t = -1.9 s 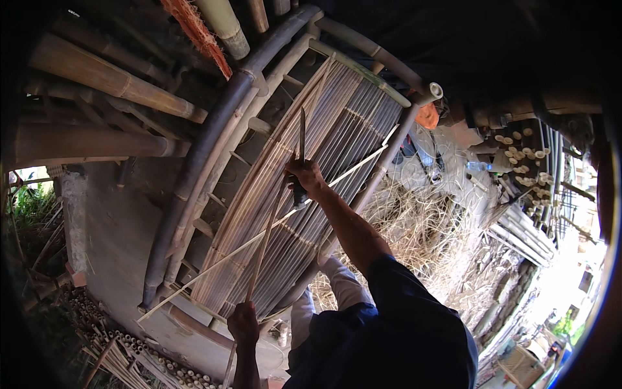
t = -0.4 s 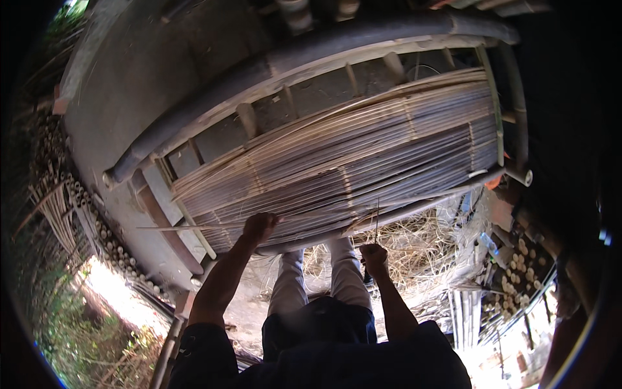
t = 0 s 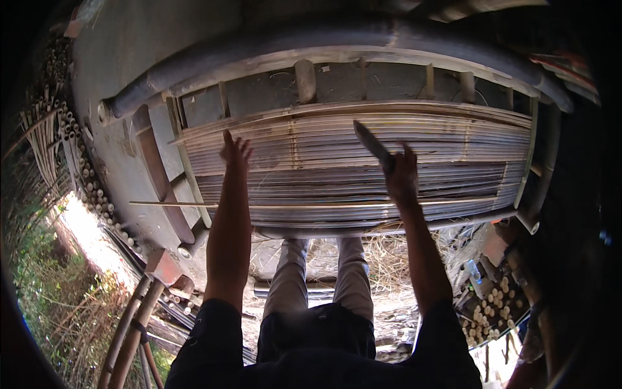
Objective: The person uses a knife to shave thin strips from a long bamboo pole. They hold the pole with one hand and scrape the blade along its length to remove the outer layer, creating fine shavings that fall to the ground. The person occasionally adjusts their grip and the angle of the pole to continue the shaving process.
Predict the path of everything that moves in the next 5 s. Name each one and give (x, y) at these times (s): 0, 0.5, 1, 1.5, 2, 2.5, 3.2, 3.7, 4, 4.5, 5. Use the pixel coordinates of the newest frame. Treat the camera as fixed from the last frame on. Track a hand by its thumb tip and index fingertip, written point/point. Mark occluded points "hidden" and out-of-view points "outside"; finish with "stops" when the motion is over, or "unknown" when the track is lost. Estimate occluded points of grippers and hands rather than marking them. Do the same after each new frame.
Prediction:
large knife with dark handle: (379, 153) (377, 89) (397, 105) (456, 175) (365, 275) (302, 322) (347, 351) (357, 376) (353, 383) (389, 380) outside
long pale bamboo strip: (321, 206) (321, 206) (321, 206) (321, 206) (321, 206) (321, 206) (331, 255) (348, 301) (354, 311) (359, 323) (377, 324)
long brown bamboo slat: (345, 110) (294, 101) (287, 110) (307, 100) hidden hidden hidden hidden hidden hidden hidden
left hand: (226, 131)/(229, 140) (236, 111)/(216, 107) (243, 115)/(226, 105) (293, 119)/(276, 94) (357, 113)/(351, 91) (320, 199)/(319, 181) (306, 358)/(314, 342) (316, 388)/(328, 377) outside/(309, 386) outside outside/(216, 382)
right hand: (384, 162)/(392, 157) (379, 103)/(388, 95) (397, 115)/(407, 108) (437, 198)/(449, 191) (334, 339)/(336, 341) (294, 324)/(296, 329) (338, 359)/(338, 347) (346, 381)/(344, 366) (350, 388)/(352, 373) (377, 385)/(373, 371) outside

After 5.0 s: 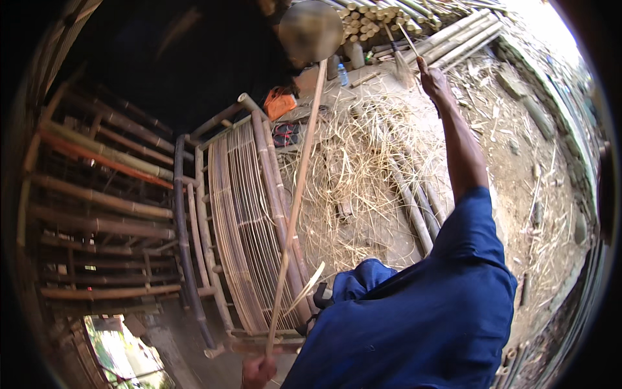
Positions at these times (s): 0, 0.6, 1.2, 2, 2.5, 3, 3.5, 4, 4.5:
large knife with dark handle: (416, 53) (276, 232) (304, 177) (398, 55) (276, 235) (308, 159) (393, 64) (278, 260) (294, 178)
long pale bamboo strip: (298, 194) (278, 229) (299, 223) (313, 179) (277, 228) (288, 224) (338, 204) (277, 235) (286, 234)
left hand: (272, 356)/(276, 350) (296, 234)/(277, 219) (301, 301)/(288, 271) (276, 353)/(268, 337) (290, 227)/(283, 216) (295, 296)/(289, 272) (286, 376)/(287, 364) (297, 253)/(279, 240) (302, 315)/(287, 290)
right hand: (418, 59)/(426, 84) (296, 234)/(307, 225) (322, 173)/(333, 177) (399, 54)/(399, 78) (294, 240)/(308, 228) (306, 219)/(321, 207) (396, 70)/(406, 88) (300, 258)/(310, 246) (310, 184)/(321, 185)

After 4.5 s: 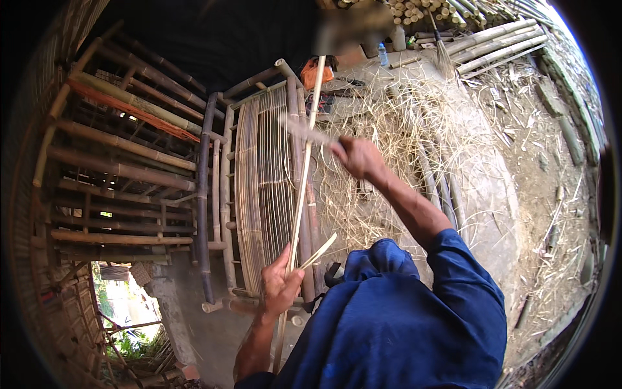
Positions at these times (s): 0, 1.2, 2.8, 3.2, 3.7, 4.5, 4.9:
large knife with dark handle: (317, 137) (295, 210) (389, 82) (421, 86) (408, 113) (340, 140) (343, 144)
long pale bamboo strip: (302, 194) (296, 203) (350, 191) (361, 202) (342, 226) (312, 236) (320, 252)
left hand: (301, 272)/(291, 245) (305, 200)/(300, 195) (296, 325)/(294, 308) (286, 343)/(286, 330) (288, 313)/(274, 289) (313, 231)/(316, 246) (323, 250)/(322, 262)
right hand: (332, 144)/(343, 149) (313, 215)/(330, 207) (391, 93)/(404, 108) (419, 90)/(425, 105) (396, 114)/(397, 125) (361, 142)/(368, 147) (363, 140)/(372, 143)

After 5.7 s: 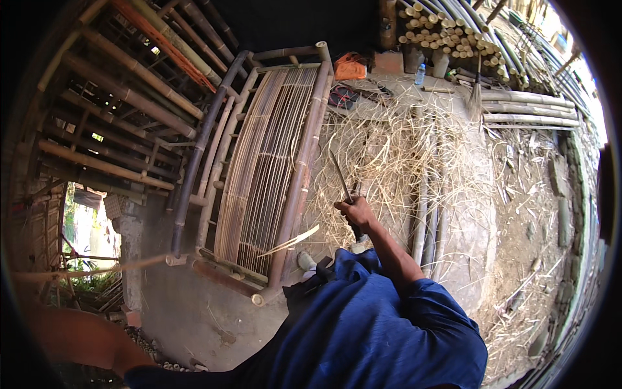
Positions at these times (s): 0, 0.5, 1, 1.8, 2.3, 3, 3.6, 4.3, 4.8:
large knife with dark handle: (346, 192) (369, 145) (380, 143) (355, 143) (399, 128) (357, 157) (390, 130) (419, 135) (384, 137)
long pale bamboo strip: (279, 207) (259, 184) (338, 175) (331, 174) (353, 167) (339, 171) (349, 178) (332, 173) (336, 186)
right hand: (337, 202)/(343, 211) (358, 137)/(350, 143) (368, 143)/(365, 153) (364, 153)/(374, 166) (400, 122)/(388, 141) (365, 162)/(381, 166) (395, 140)/(402, 158) (409, 134)/(405, 154) (370, 139)/(366, 153)

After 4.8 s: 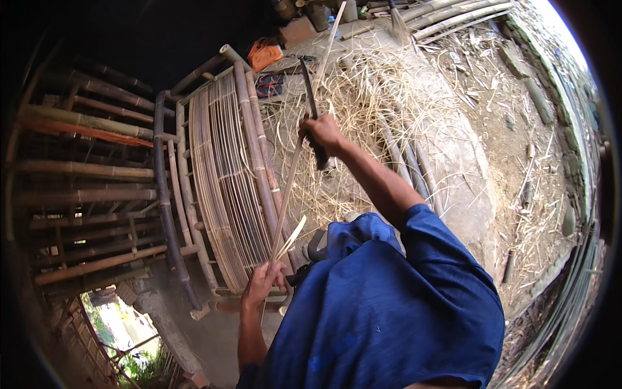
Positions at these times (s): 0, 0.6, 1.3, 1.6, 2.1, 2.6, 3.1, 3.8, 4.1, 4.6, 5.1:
large knife with dark handle: (313, 111) (278, 187) (334, 86) (305, 122) (302, 123) (292, 125) (395, 40) (303, 131) (260, 234) (244, 196) (262, 188)
long pale bamboo strip: (290, 183) (276, 180) (302, 160) (289, 165) (289, 184) (281, 180) (305, 154) (281, 210) (252, 239) (232, 254) (254, 254)
left hand: (275, 259)/(283, 261) (291, 194)/(287, 184) (273, 284)/(269, 268) (277, 209)/(272, 193) (281, 205)/(288, 198) (277, 229)/(284, 220) (249, 301)/(261, 293) (268, 287)/(280, 288) (260, 264)/(269, 257) (247, 305)/(246, 289) (254, 318)/(262, 314)
right hand: (301, 120)/(305, 135) (291, 197)/(309, 189) (330, 84)/(327, 106) (294, 133)/(293, 144) (307, 141)/(323, 148) (305, 135)/(323, 138) (390, 46)/(394, 71) (289, 133)/(301, 150) (269, 238)/(288, 228) (250, 206)/(275, 200) (252, 198)/(255, 206)

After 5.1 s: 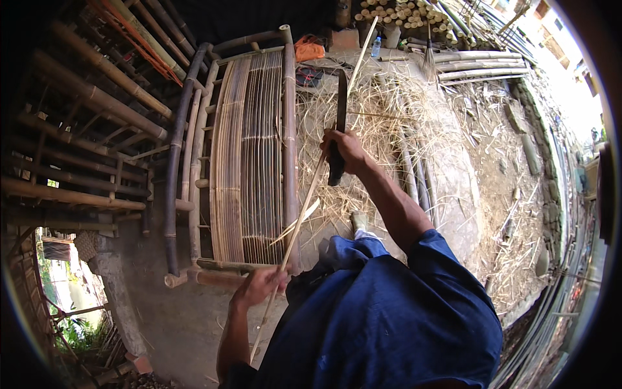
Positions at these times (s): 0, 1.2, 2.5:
large knife with dark handle: (340, 126) (361, 87) (299, 189)
long pale bamboo strip: (311, 190) (321, 165) (302, 175)
left hand: (285, 271)/(290, 271) (274, 275)/(282, 272) (309, 198)/(308, 188)
right hand: (326, 133)/(324, 143) (364, 96)/(381, 110) (311, 197)/(326, 193)

